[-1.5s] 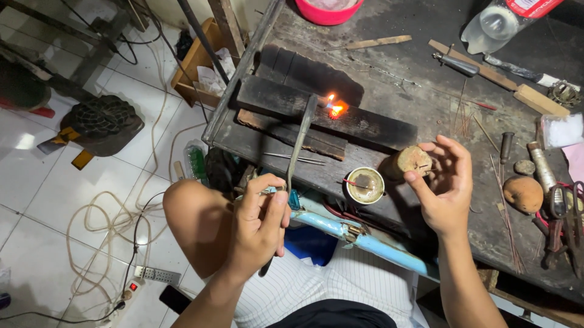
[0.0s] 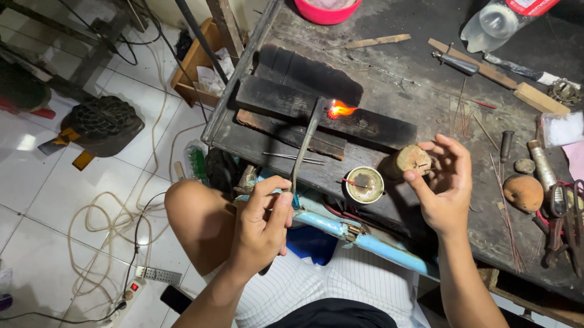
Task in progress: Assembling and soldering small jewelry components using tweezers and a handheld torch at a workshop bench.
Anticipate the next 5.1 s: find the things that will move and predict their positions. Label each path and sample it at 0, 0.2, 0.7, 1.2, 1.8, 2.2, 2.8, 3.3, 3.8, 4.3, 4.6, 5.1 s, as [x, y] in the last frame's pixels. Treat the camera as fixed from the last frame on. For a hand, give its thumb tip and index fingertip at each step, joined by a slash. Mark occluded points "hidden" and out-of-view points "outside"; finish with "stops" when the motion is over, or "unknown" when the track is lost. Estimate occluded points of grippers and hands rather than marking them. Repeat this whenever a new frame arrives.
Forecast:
handheld gas torch: [296, 171] [295, 169] [297, 170] [297, 169] [310, 165] [306, 167] [21, 63] [183, 42] hidden hidden hidden hidden
metal tweezers: [293, 158] [293, 158] [293, 158] [293, 158] [293, 158] [293, 158] [293, 158] [293, 158] [293, 158] [295, 159] [305, 124] [313, 109]
light blue drawer: [338, 226] [338, 226] [338, 226] [338, 226] [338, 226] [338, 226] [338, 226] [338, 226] [347, 229] [349, 227] [348, 231] [343, 247]
left hand: [285, 200]/[291, 188] [284, 201]/[288, 188] [286, 196]/[292, 185] [287, 194]/[292, 183] [299, 190]/[303, 181] [299, 184]/[299, 174] [5, 56]/outside [199, 30]/[196, 36] [161, 85]/[162, 82] [300, 158]/[302, 161] [301, 126]/[307, 126] [299, 101]/[313, 105]
right hand: [408, 172]/[438, 140] [408, 172]/[438, 140] [408, 172]/[438, 140] [409, 172]/[438, 140] [464, 216]/[481, 203] [493, 266]/[490, 261] [464, 258]/[462, 249] [398, 270]/[403, 246] [388, 262]/[392, 249] [385, 261]/[390, 245] [381, 262]/[384, 251] [369, 298]/[368, 294]

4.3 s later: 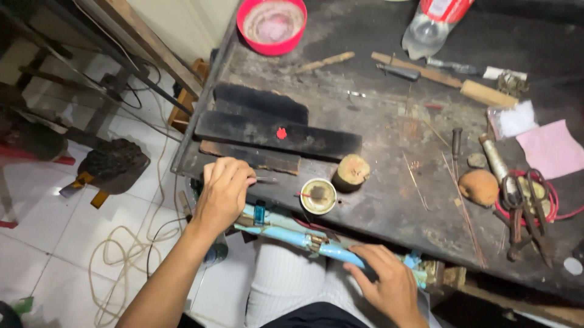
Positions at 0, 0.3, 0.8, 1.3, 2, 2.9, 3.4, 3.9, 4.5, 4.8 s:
small copper jewelry piece: [281, 133] [281, 133] [281, 133] [283, 137] [281, 121] [272, 30] outside [307, 24] [352, 140] [363, 219]
metal tweezers: [255, 179] [256, 148] [260, 134] [259, 134] [258, 119] [260, 23] outside [276, 14] [312, 135] [338, 220]
light blue drawer: [317, 239] [314, 243] [317, 259] [308, 265] stops
left hand: [250, 179]/[251, 182] [242, 152]/[247, 151] [236, 130]/[249, 132] [223, 135]/[245, 134] [233, 117]/[247, 120] [248, 25]/[251, 17] outside unknown
right hand: [345, 268]/[350, 253] [345, 270]/[348, 259] [349, 308]/[348, 305] [381, 272]/[384, 269] [382, 267]/[383, 270] [387, 266]/[387, 270] [390, 268]/[390, 273] [394, 266]/[396, 271] [396, 253]/[398, 235] [366, 232]/[374, 213]

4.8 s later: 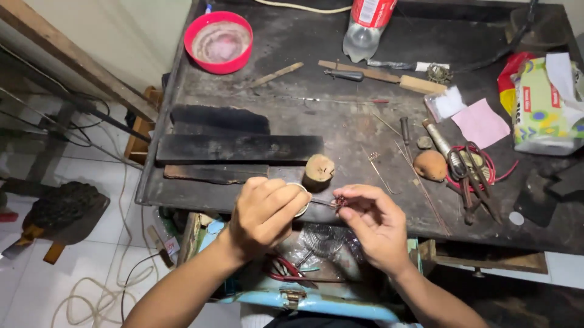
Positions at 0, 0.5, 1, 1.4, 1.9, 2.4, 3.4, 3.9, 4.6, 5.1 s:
small copper jewelry piece: [339, 203] [356, 193] [348, 211] [346, 213] [345, 216] [343, 221] [341, 215] [342, 212] [345, 203] [344, 212]
metal tweezers: [315, 200] [232, 191] [225, 188] stops
left hand: [291, 210]/[306, 195] [228, 193]/[228, 190] [336, 208]/[338, 205] [334, 209]/[336, 209] [336, 208]/[337, 211] [335, 211]/[334, 215] [335, 215]/[335, 218] [334, 211]/[335, 214] [331, 203]/[331, 200] [331, 210]/[333, 209]
right hand: [343, 213]/[347, 194] [355, 199]/[362, 186] [345, 216]/[354, 206] [343, 220]/[351, 209] [341, 221]/[349, 213] [340, 224]/[349, 217] [341, 214]/[340, 215] [344, 209]/[342, 211] [345, 206]/[350, 200] [339, 213]/[346, 209]

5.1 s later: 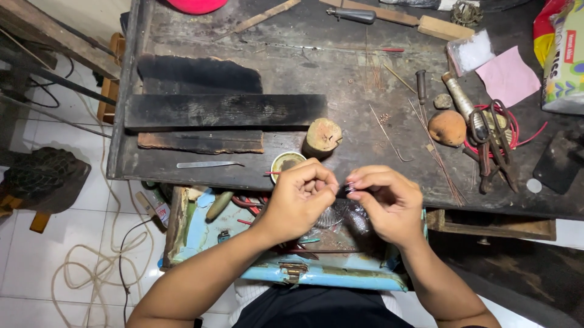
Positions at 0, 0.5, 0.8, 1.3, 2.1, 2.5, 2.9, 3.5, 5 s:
small copper jewelry piece: [349, 189] [346, 187] [342, 187] [358, 166] [344, 185] [355, 179] [349, 185] [344, 187] [349, 181]
left hand: [335, 188]/[337, 187] [339, 195]/[340, 194] [338, 194]/[338, 194] [333, 184]/[332, 185] [339, 187]/[336, 187] [334, 189]/[331, 191] [340, 196]/[338, 196] [338, 199]/[339, 200] [336, 187]/[336, 190]
right hand: [345, 191]/[353, 187] [346, 192]/[346, 191] [345, 190]/[343, 191] [361, 172]/[363, 160] [343, 191]/[350, 186] [354, 186]/[355, 183] [345, 192]/[347, 192] [344, 193]/[344, 195] [346, 186]/[353, 179]

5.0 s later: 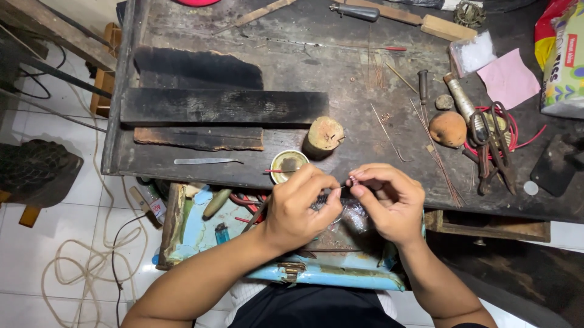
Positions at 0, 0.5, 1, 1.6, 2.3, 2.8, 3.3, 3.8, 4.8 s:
small copper jewelry piece: [350, 181] [345, 187] [341, 190] [361, 172] [365, 140] [368, 129] [370, 129] [373, 131] [375, 137]
left hand: [338, 188]/[338, 190] [338, 197]/[339, 195] [338, 197]/[339, 196] [331, 188]/[327, 195] [339, 195]/[335, 194] [347, 207]/[334, 212] [349, 208]/[337, 212] [349, 208]/[339, 210] [317, 258]/[314, 254]
right hand: [347, 186]/[355, 179] [343, 194]/[344, 193] [343, 193]/[342, 195] [367, 177]/[371, 166] [365, 140]/[403, 128] [360, 132]/[386, 130] [366, 131]/[403, 122] [364, 134]/[394, 130] [372, 135]/[389, 136]

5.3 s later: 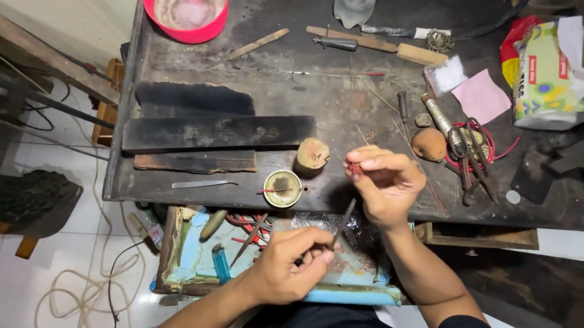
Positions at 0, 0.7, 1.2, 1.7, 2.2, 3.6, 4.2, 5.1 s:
small copper jewelry piece: [355, 169] [355, 177] [355, 178] [358, 185] [361, 186] [358, 172] [356, 172] [354, 175]
thin metal file: [339, 230] [341, 220] [344, 223] [349, 230] [353, 231] [336, 222] stops
left hand: [332, 254]/[333, 253] [334, 240]/[337, 237] [339, 240]/[350, 233] [345, 244]/[355, 239] [349, 246]/[359, 240] [332, 241]/[337, 233] [332, 239]/[335, 230] [333, 237]/[340, 227]
right hand: [352, 169]/[365, 167] [351, 178]/[366, 176] [352, 179]/[366, 180] [356, 186]/[373, 184] [361, 188]/[377, 186] [357, 173]/[370, 173] [358, 172]/[384, 165] [354, 176]/[376, 171]

